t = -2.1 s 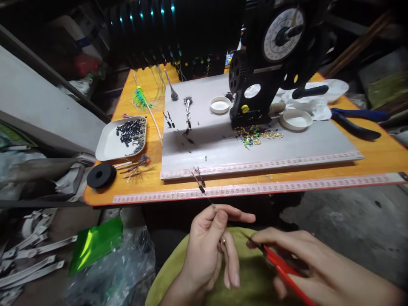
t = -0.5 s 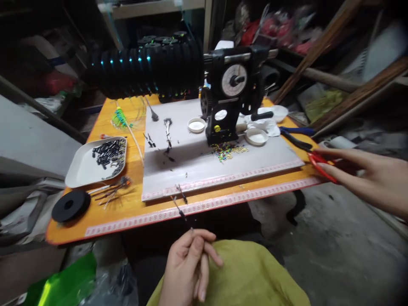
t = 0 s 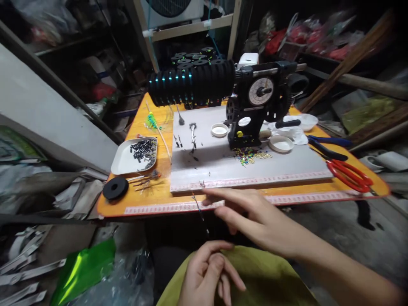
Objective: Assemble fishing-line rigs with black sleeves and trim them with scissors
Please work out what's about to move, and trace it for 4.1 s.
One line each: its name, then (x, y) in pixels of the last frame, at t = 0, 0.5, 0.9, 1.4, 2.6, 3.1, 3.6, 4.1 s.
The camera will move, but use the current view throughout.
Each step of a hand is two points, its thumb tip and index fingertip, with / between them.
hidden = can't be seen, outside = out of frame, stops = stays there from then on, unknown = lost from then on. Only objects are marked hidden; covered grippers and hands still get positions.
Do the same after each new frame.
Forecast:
fishing-line rig with black sleeves: (206, 228) (194, 224) (187, 223) (166, 220) (186, 282) (182, 275) (180, 211) (182, 247)
left hand: (220, 251)/(232, 250) (203, 246)/(221, 261) (207, 267)/(231, 284) (182, 222)/(195, 222) (187, 262)/(201, 293) (186, 258)/(203, 251) (180, 211)/(196, 226) (180, 234)/(196, 264)
right hand: (220, 207)/(205, 195) (183, 204)/(181, 215) (181, 209)/(181, 221) (169, 220)/(160, 225) (180, 188)/(187, 206) (177, 192)/(180, 209) (176, 184)/(169, 200) (170, 177)/(193, 194)

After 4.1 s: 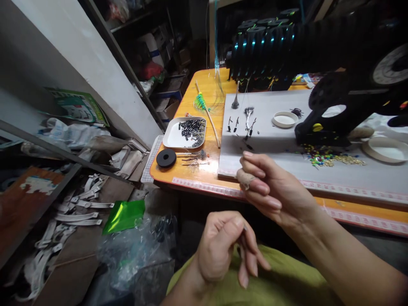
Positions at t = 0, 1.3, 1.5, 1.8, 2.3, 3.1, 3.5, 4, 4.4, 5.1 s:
fishing-line rig with black sleeves: (244, 228) (237, 253) (229, 243) (234, 253) (239, 258) (245, 195) (243, 198) (246, 226) (236, 228) (236, 215)
left hand: (236, 214)/(253, 248) (229, 242)/(257, 281) (230, 244)/(253, 243) (236, 258)/(255, 255) (245, 273)/(261, 269) (240, 191)/(253, 208) (242, 200)/(247, 223) (245, 226)/(257, 248) (237, 219)/(253, 241) (231, 211)/(236, 225)
right hand: (241, 155)/(262, 179) (252, 155)/(257, 178) (240, 196)/(230, 202) (233, 243)/(237, 251) (241, 242)/(239, 250) (263, 162)/(246, 178) (241, 156)/(261, 184) (245, 153)/(264, 179) (250, 151)/(267, 178) (251, 151)/(261, 177)

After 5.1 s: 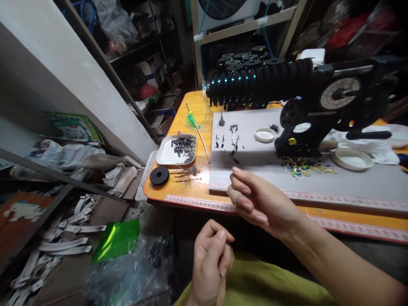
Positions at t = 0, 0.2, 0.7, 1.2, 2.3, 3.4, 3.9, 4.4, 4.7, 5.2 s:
fishing-line rig with black sleeves: (224, 231) (213, 224) (202, 220) (238, 166) (237, 209) (230, 185) (227, 205) (227, 211) (226, 215) (230, 167)
left hand: (221, 227)/(227, 241) (212, 221)/(221, 226) (189, 228)/(194, 218) (240, 169)/(249, 184) (232, 202)/(262, 223) (228, 182)/(249, 201) (219, 197)/(239, 220) (219, 202)/(242, 224) (219, 206)/(241, 232) (231, 178)/(223, 157)
right hand: (231, 169)/(244, 192) (222, 160)/(216, 149) (219, 138)/(223, 154) (232, 145)/(239, 165) (233, 147)/(233, 164) (227, 119)/(249, 136) (227, 122)/(245, 141) (228, 123)/(245, 142) (229, 123)/(245, 141) (225, 132)/(215, 147)

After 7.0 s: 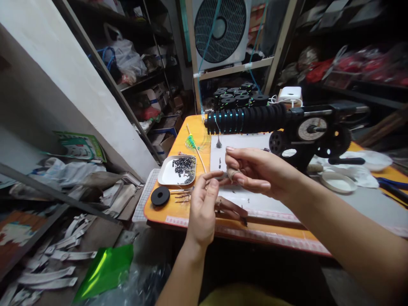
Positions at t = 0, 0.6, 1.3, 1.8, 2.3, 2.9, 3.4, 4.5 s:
fishing-line rig with black sleeves: (223, 178) (233, 200) (217, 220) hidden hidden hidden hidden hidden
fishing-line rig with black sleeves: (220, 164) (220, 164) (220, 164) (219, 162) (230, 170) (230, 168) (231, 183) (226, 187)
left hand: (217, 178)/(223, 175) (236, 195)/(236, 204) (217, 202)/(220, 199) (221, 218)/(214, 190) (231, 134)/(230, 139) (232, 161)/(241, 169) (229, 179)/(245, 176) (224, 191)/(236, 209)
right hand: (224, 150)/(236, 167) (224, 153)/(236, 169) (240, 142)/(233, 145) (216, 148)/(216, 155) (232, 168)/(228, 181) (248, 158)/(238, 158) (241, 166)/(228, 174) (252, 162)/(246, 150)

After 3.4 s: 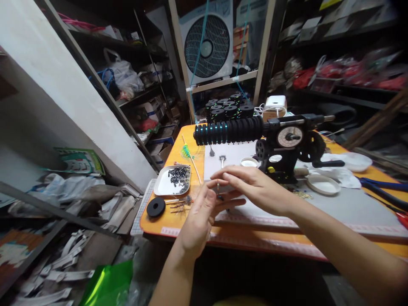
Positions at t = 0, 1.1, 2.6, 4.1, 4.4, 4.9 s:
fishing-line rig with black sleeves: (217, 191) (213, 195) (211, 191) (219, 234) (219, 248) (221, 252)
left hand: (213, 188)/(229, 184) (211, 200)/(222, 216) (207, 197)/(222, 193) (217, 225)/(233, 244) (216, 231)/(234, 252) (216, 239)/(238, 262)
right hand: (224, 175)/(216, 183) (235, 171)/(231, 159) (213, 175)/(204, 183) (212, 163)/(222, 182) stops

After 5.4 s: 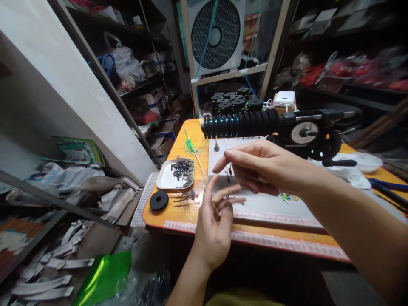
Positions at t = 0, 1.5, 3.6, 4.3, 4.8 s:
fishing-line rig with black sleeves: (228, 174) (234, 222) hidden hidden hidden
left hand: (230, 199)/(220, 175) (229, 212)/(242, 227) unknown
right hand: (223, 153)/(219, 176) (225, 159)/(219, 176) (242, 208)/(244, 223) (258, 210)/(245, 205) (253, 213)/(239, 210)

